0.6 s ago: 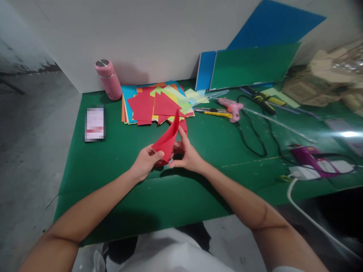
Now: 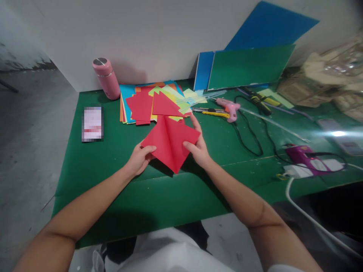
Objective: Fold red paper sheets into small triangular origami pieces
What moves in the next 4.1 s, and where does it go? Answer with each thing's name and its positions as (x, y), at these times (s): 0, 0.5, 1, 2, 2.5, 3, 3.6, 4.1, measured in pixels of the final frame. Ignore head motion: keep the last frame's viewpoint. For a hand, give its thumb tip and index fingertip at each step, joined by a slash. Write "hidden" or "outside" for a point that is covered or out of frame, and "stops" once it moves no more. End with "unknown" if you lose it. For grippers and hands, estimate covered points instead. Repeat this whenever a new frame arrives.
red square paper sheet: (171, 143) (167, 144) (168, 148) (160, 139) (166, 139) (168, 148) (173, 145) (173, 146)
left hand: (159, 147)/(157, 141) (152, 151)/(158, 135) (157, 156)/(162, 140) (154, 142)/(153, 126) (159, 146)/(156, 140) (163, 149)/(157, 143) (168, 151)/(163, 146) (166, 149)/(162, 146)
right hand: (182, 141)/(189, 116) (180, 141)/(172, 139) (180, 141)/(174, 140) (180, 145)/(170, 132) (179, 141)/(174, 142) (176, 144)/(178, 141) (170, 149)/(170, 145) (169, 150)/(170, 146)

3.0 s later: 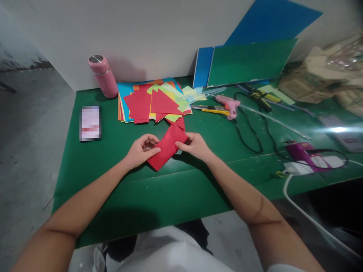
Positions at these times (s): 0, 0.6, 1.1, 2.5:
left hand: (162, 148)/(156, 142) (166, 149)/(162, 144) (165, 148)/(161, 145) (163, 154)/(168, 137)
right hand: (175, 142)/(177, 139) (168, 147)/(169, 144) (168, 148)/(169, 144) (174, 137)/(172, 136)

